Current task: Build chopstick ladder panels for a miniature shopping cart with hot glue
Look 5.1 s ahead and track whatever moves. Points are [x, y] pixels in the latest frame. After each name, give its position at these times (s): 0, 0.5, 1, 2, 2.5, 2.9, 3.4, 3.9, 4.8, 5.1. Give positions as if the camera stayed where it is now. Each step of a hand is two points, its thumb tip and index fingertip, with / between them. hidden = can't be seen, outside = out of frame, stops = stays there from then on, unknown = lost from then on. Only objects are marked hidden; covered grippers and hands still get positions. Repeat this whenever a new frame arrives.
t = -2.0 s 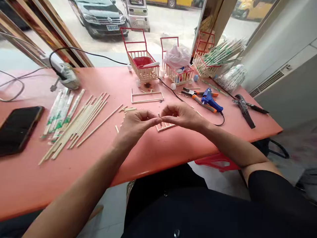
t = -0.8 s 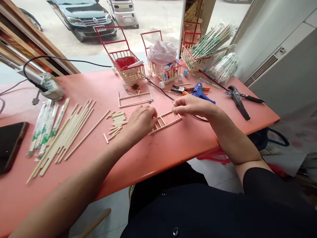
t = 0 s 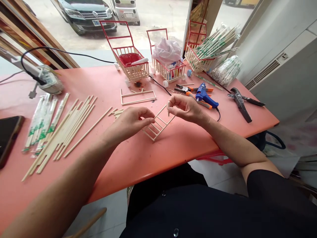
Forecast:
chopstick ladder panel with long end post: [159, 122] [159, 113] [160, 103] [154, 102] [150, 102] [150, 102] [149, 100] [151, 98] [155, 104] [155, 105]
short chopstick rung piece: [168, 110] [176, 99] [181, 94] [174, 103] [169, 112] [168, 113] [169, 110] [170, 100] [172, 97] [172, 97]
left hand: [156, 120]/[155, 121] [139, 96]/[140, 98] [152, 105]/[153, 105] [161, 109]/[152, 108] [160, 107]/[152, 110] [161, 108]/[156, 111] [157, 103]/[153, 108] [154, 103]/[145, 110] [154, 108]/[148, 111] [153, 110]/[148, 113]
right hand: [166, 111]/[170, 110] [173, 98]/[177, 100] [178, 92]/[183, 96] [171, 102]/[175, 105] [166, 114]/[168, 113] [166, 115]/[168, 114] [167, 111]/[169, 110] [169, 99]/[171, 101] [168, 97]/[173, 100] [169, 96]/[175, 100]

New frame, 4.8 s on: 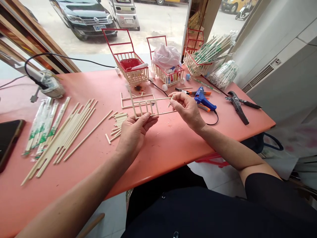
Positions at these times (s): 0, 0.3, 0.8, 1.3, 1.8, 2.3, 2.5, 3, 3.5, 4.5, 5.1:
chopstick ladder panel with long end post: [154, 108] [154, 109] [158, 113] [157, 117] [158, 117] stops
left hand: [153, 111]/[148, 114] [153, 113]/[148, 116] [149, 111]/[149, 112] [157, 113]/[152, 111] [157, 113]/[151, 112] [159, 113]/[152, 111] [159, 116]/[152, 111] [159, 113]/[152, 115] [158, 113]/[153, 116] [153, 112]/[150, 118] [156, 116]/[151, 119]

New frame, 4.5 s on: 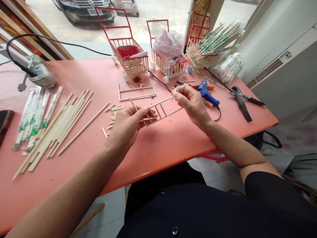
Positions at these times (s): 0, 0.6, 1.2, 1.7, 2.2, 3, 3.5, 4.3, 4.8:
chopstick ladder panel with long end post: [160, 111] [160, 111] [160, 112] [157, 112] [158, 113] [158, 113] [158, 113] [156, 115] [156, 116]
short chopstick rung piece: [173, 95] [174, 95] [172, 97] [168, 105] [164, 109] [163, 109] [163, 110] [161, 111] [159, 112]
left hand: [154, 106]/[150, 112] [157, 110]/[152, 113] [158, 110]/[154, 112] [151, 111]/[149, 114] [151, 112]/[149, 116] [152, 114]/[150, 118] [152, 115]/[150, 118] [145, 103]/[143, 101] [157, 109]/[154, 115]
right hand: [168, 90]/[176, 96] [169, 91]/[177, 96] [168, 94]/[174, 98] [168, 103]/[170, 105] [164, 110]/[166, 111] [165, 111]/[165, 112] [166, 112]/[165, 113] [163, 111]/[163, 114] [161, 110]/[162, 114]

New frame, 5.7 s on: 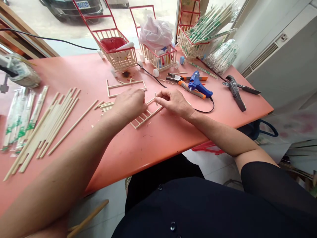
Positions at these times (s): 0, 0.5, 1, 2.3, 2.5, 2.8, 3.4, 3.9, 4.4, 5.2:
chopstick ladder panel with long end post: [147, 113] [145, 111] [145, 111] [145, 112] [145, 113] [145, 112] [145, 113] [145, 113] [141, 109] [136, 94]
short chopstick rung piece: [156, 99] [152, 101] [150, 105] [148, 108] [148, 108] [148, 108] [148, 109] [148, 109] [145, 106] [145, 94]
right hand: [153, 99]/[157, 103] [149, 102]/[153, 105] [149, 105]/[152, 108] [151, 107]/[151, 110] [151, 107]/[151, 111] [151, 107]/[151, 111] [151, 107]/[151, 111] [150, 107]/[151, 111] [148, 95]/[158, 97] [152, 85]/[158, 99]

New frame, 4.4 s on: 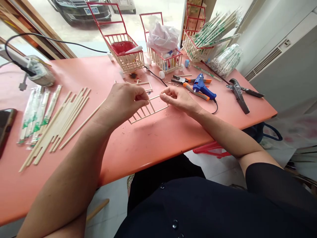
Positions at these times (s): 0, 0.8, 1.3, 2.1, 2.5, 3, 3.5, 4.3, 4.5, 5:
chopstick ladder panel with long end post: [148, 109] [144, 94] [144, 93] [144, 89] [140, 99] [144, 103] [147, 104] stops
short chopstick rung piece: [152, 106] [152, 95] [153, 94] [153, 92] [149, 99] [153, 104] [155, 105] [158, 104] stops
right hand: [155, 96]/[164, 98] [160, 86]/[164, 100] [162, 86]/[164, 99] [164, 83]/[164, 97] [157, 91]/[159, 104] [151, 105]/[153, 103] [151, 105]/[155, 108] [152, 106]/[161, 110] stops

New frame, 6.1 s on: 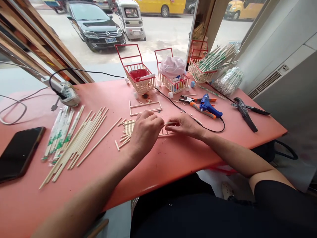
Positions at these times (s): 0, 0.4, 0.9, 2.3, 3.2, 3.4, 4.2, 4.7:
chopstick ladder panel with long end post: [163, 130] [163, 131] [163, 132] [161, 119] stops
short chopstick rung piece: [167, 130] [167, 131] [167, 132] [169, 121] stops
left hand: [162, 123]/[162, 129] [162, 122]/[162, 130] [162, 124]/[163, 129] [173, 126]/[167, 128] stops
right hand: [166, 128]/[172, 131] [166, 128]/[171, 132] [166, 129]/[174, 132] [164, 120]/[170, 123] [167, 120]/[173, 123] [166, 120]/[174, 124] [166, 117]/[169, 121] [165, 118]/[169, 122]

